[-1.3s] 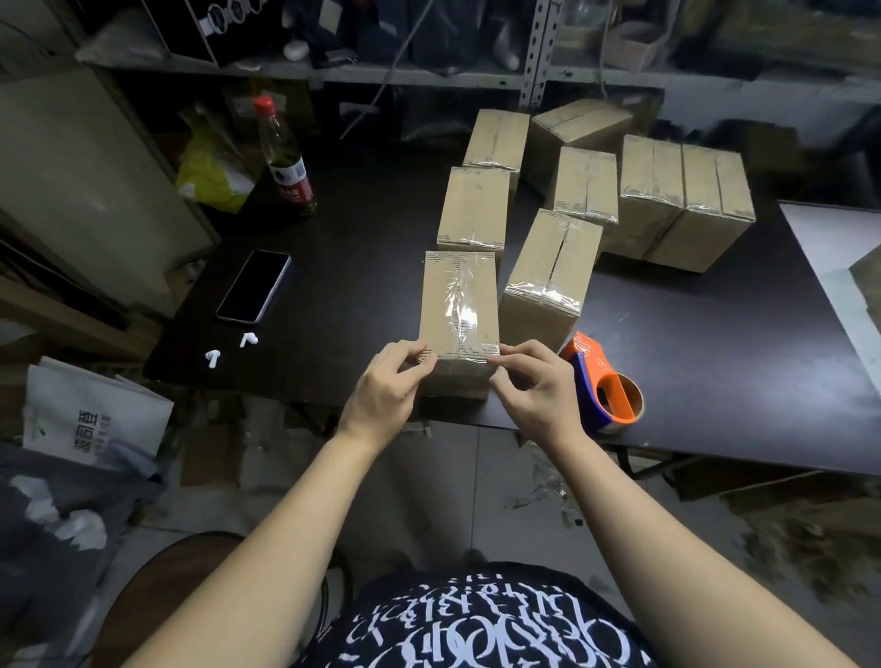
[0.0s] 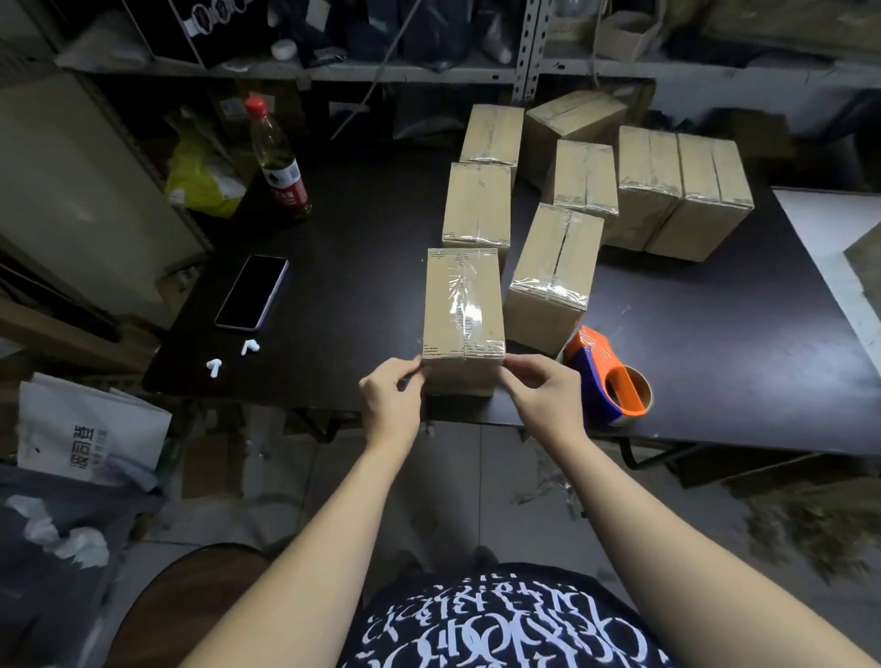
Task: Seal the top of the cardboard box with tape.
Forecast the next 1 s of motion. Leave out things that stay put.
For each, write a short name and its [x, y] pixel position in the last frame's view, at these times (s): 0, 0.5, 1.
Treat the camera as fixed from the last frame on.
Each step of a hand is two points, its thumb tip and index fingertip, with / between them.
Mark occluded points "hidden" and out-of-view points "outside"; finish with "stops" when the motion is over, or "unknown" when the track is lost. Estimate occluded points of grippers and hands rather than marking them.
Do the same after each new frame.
left hand: [421, 371]/[420, 366] [434, 359]/[414, 333] [437, 344]/[437, 336]
right hand: [498, 370]/[501, 357] [500, 367]/[502, 326] [492, 358]/[491, 335]

